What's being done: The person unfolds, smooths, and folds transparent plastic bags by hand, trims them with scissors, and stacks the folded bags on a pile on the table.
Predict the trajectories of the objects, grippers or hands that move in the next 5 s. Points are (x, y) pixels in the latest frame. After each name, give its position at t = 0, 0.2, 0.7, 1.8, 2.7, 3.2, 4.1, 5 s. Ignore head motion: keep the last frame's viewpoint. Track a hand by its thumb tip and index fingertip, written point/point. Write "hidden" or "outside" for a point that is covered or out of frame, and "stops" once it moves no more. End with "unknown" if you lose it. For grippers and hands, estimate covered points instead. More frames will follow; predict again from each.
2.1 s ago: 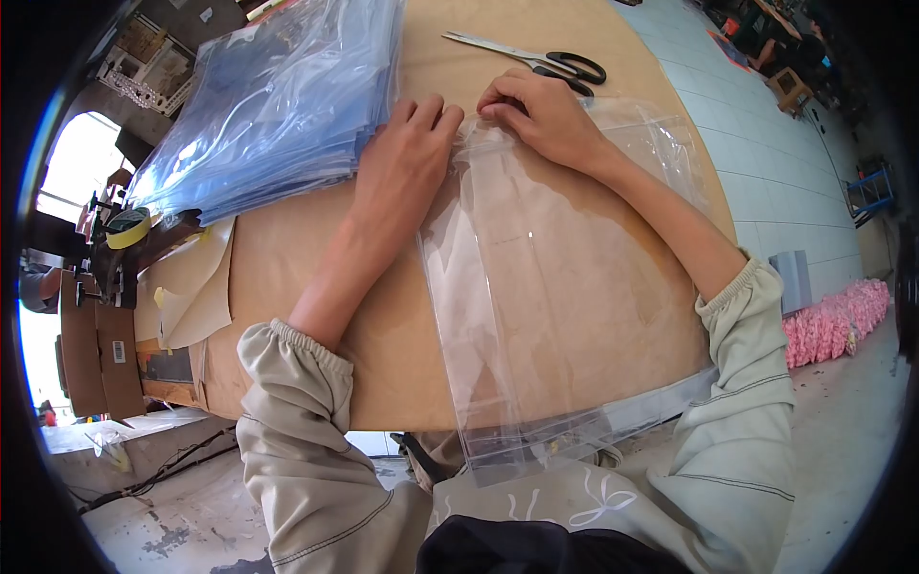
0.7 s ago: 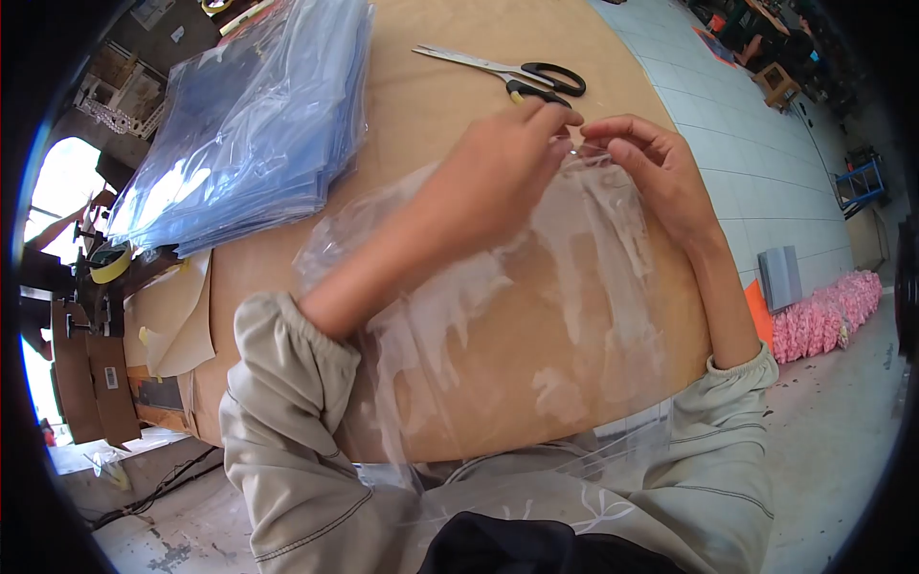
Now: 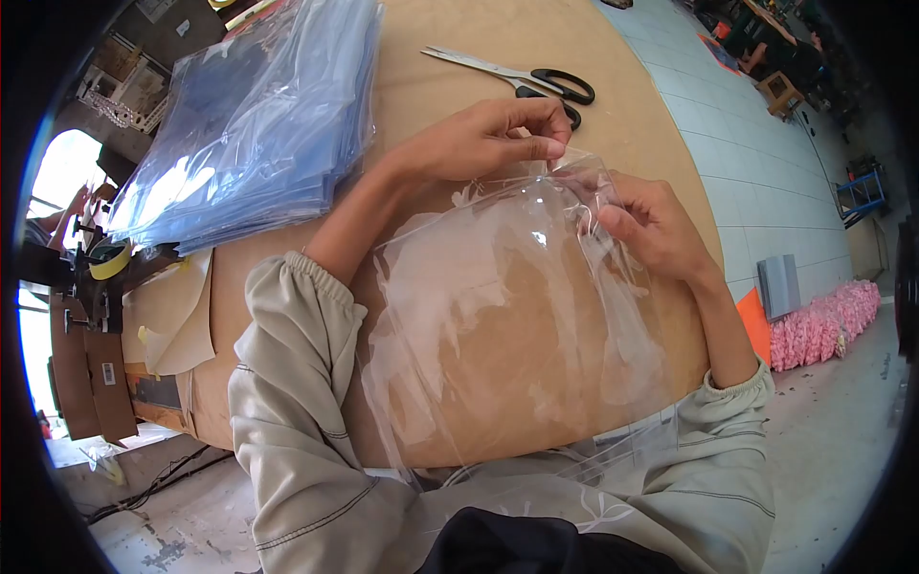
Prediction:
transparent plastic bag: (517, 327) (511, 321) (520, 323) (518, 306) (498, 345) (479, 355) (528, 350) (534, 258)
black-handled scissors: (518, 77) (518, 77) (518, 77) (518, 77) (518, 77) (518, 77) (610, 59) (227, 377)
left hand: (569, 152)/(560, 153) (563, 155)/(552, 154) (551, 167)/(543, 157) (625, 198)/(653, 148) (459, 372)/(439, 282) (444, 384)/(420, 281) (497, 355)/(486, 250) (524, 367)/(525, 281)
right hand: (593, 211)/(589, 217) (601, 212)/(604, 224) (610, 264)/(624, 253) (687, 392)/(688, 371) (691, 378)/(711, 341) (521, 217)/(535, 146) (618, 89)/(604, 72) (491, 445)/(463, 357)

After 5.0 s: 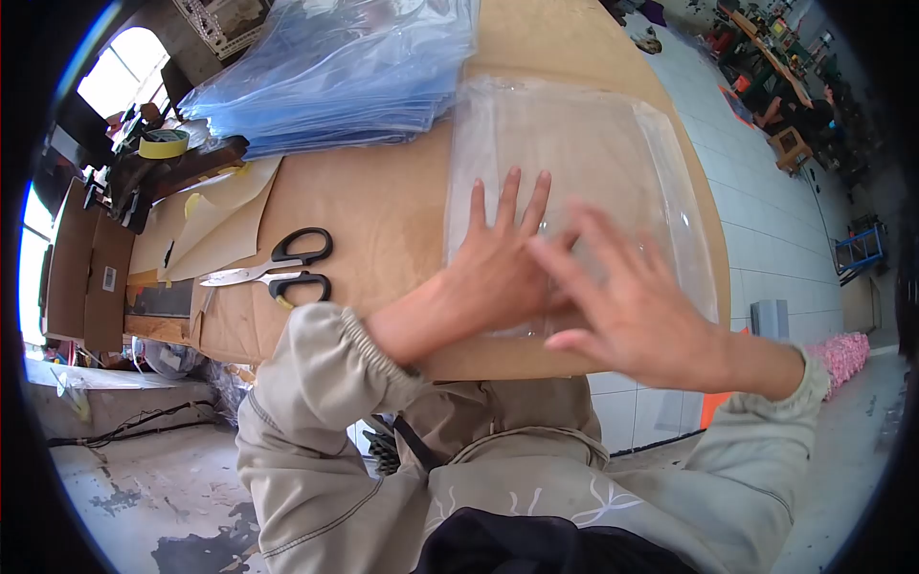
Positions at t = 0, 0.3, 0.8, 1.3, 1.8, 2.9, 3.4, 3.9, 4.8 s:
transparent plastic bag: (586, 198) (578, 109) (556, 58) stops
transparent plastic bag: hidden hidden hidden outside outside (606, 246) (558, 246) (564, 245) (604, 261)
left hand: (569, 291)/(578, 214) (595, 189)/(584, 135) (589, 232)/(578, 162) (587, 226)/(575, 167) (574, 213)/(575, 168) (506, 284)/(489, 206) (448, 319)/(429, 274) (454, 297)/(443, 295) (528, 226)/(528, 204)
right hand: (550, 338)/(540, 243) (596, 196)/(597, 148) (519, 7)/(527, 5) outside outside (579, 65)/(559, 36) (649, 298)/(690, 241) (672, 314)/(668, 282) (731, 269)/(715, 236)

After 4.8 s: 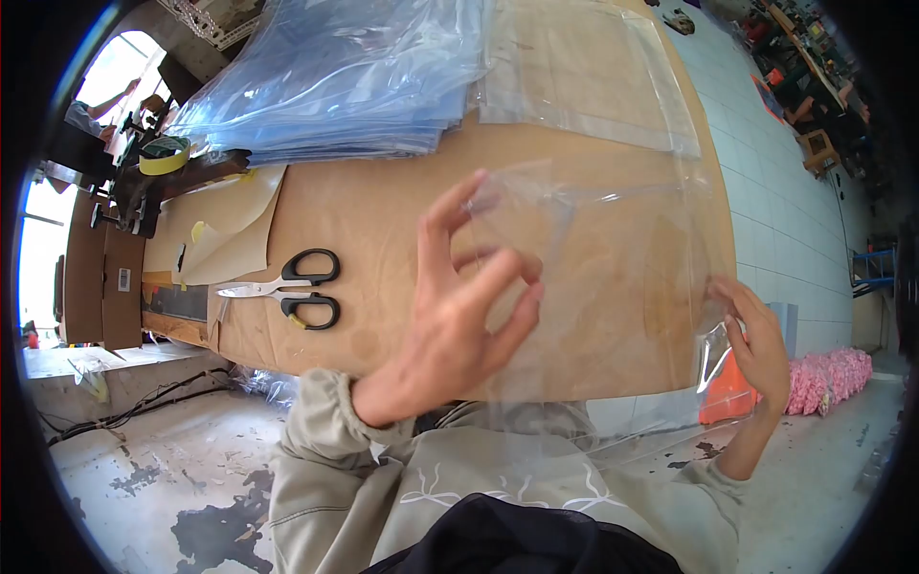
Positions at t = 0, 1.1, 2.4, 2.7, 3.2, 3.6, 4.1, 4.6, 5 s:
transparent plastic bag: (603, 309) (628, 322) (617, 311) (618, 314) (651, 214) (475, 224) (504, 205) (536, 213) (558, 238)
black-handled scissors: (277, 288) (277, 288) (277, 288) (277, 288) (277, 288) (277, 288) (277, 294) (467, 483) (636, 426)
left hand: (527, 284)/(527, 267) (523, 274)/(552, 231) (505, 376)/(487, 365) (480, 394)/(455, 387) (525, 420)/(492, 438) (600, 406)/(599, 412) (584, 369)/(596, 362) (588, 367)/(604, 361) (610, 384)/(633, 374)
right hand: (734, 316)/(724, 281) (645, 297)/(637, 254) (519, 410)/(531, 359) (510, 431)/(527, 376) (607, 365)/(596, 327) (617, 373)/(607, 346) (295, 326)/(291, 285) (494, 527)/(486, 461) (608, 462)/(608, 425)

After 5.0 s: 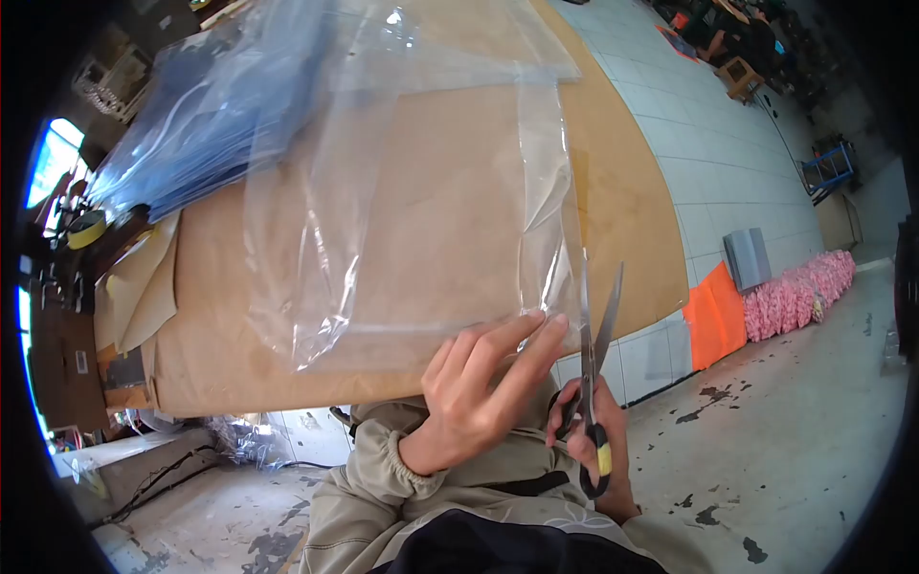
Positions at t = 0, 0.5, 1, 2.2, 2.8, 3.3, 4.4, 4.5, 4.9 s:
transparent plastic bag: (424, 194) (427, 198) (428, 200) (403, 200) (393, 186) (398, 189) (418, 207) (415, 205) (413, 194)
black-handled scissors: (590, 385) (580, 370) (580, 372) (697, 228) (663, 195) (646, 182) (619, 197) stops
left hand: (538, 342)/(555, 319) (535, 350)/(557, 325) (533, 350)/(555, 326) (409, 397)/(409, 376) (338, 354)/(319, 324) (286, 320)/(291, 325) (538, 387)/(564, 357) (551, 351)/(562, 332) (490, 301)/(472, 292)
right hand: (565, 439)/(563, 395) (543, 435)/(556, 385) (537, 437)/(559, 385) (682, 263)/(704, 226) (643, 207)/(662, 185) (642, 211)/(658, 196) (587, 361)/(602, 346) (584, 351)/(610, 330) (516, 328)/(529, 274)

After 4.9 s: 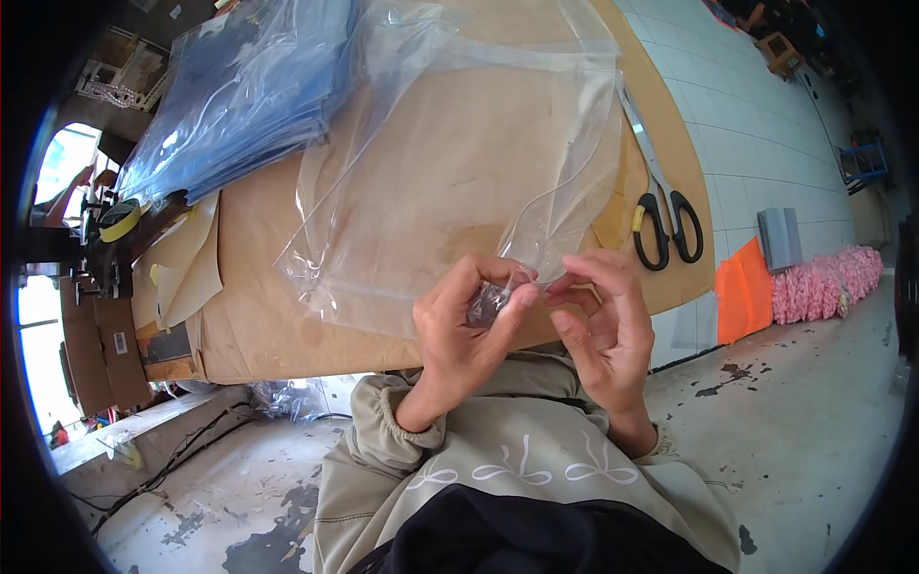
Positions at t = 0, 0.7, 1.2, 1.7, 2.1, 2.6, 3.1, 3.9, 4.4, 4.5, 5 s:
transparent plastic bag: (459, 179) (453, 176) (472, 207) (494, 195) (500, 195) (559, 230) (549, 231) (548, 222) (549, 236) (547, 231) (563, 235)
left hand: (531, 284)/(515, 274) (573, 331)/(548, 314) (566, 399)/(602, 386) (339, 287)/(331, 274) (505, 3)/outside (516, 387)/(552, 360) (539, 366)/(576, 331) (545, 398)/(591, 361) (579, 393)/(603, 370) (580, 395)/(602, 369) (603, 448)/(622, 406)
right hand: (553, 310)/(568, 265) (585, 292)/(590, 273) (616, 261)/(602, 235) (657, 294)/(649, 296) (508, 391)/(504, 355) (692, 371)/(677, 382) (662, 378)/(663, 383) (679, 360)/(685, 345) (671, 356)/(671, 354) (653, 353)/(653, 352) (472, 207)/(453, 169)

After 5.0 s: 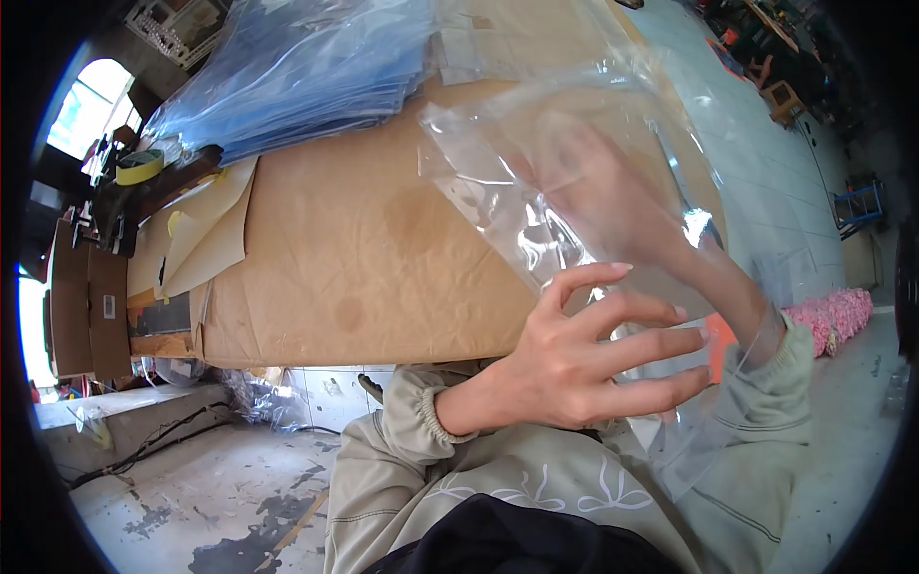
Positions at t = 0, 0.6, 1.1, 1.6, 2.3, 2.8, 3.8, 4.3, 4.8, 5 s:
transparent plastic bag: (625, 237) (596, 224) (595, 221) (577, 218) (575, 218) (574, 223) (574, 218) (576, 230) (570, 232) (568, 233)
left hand: (689, 409)/(695, 375) (503, 287)/(444, 167) (408, 163)/(414, 106) (401, 177)/(381, 126) (410, 156)/(393, 134) (405, 148)/(401, 125) (420, 167)/(400, 124) (412, 151)/(412, 144) (402, 147)/(395, 136) (404, 147)/(395, 137)
right hand: (543, 204)/(529, 166) (471, 168)/(471, 145) (452, 181)/(439, 130) (455, 182)/(432, 122) (442, 189)/(418, 109) (453, 183)/(422, 123) (445, 155)/(436, 110) (444, 178)/(430, 129) (558, 332)/(538, 262) (596, 393)/(577, 322)

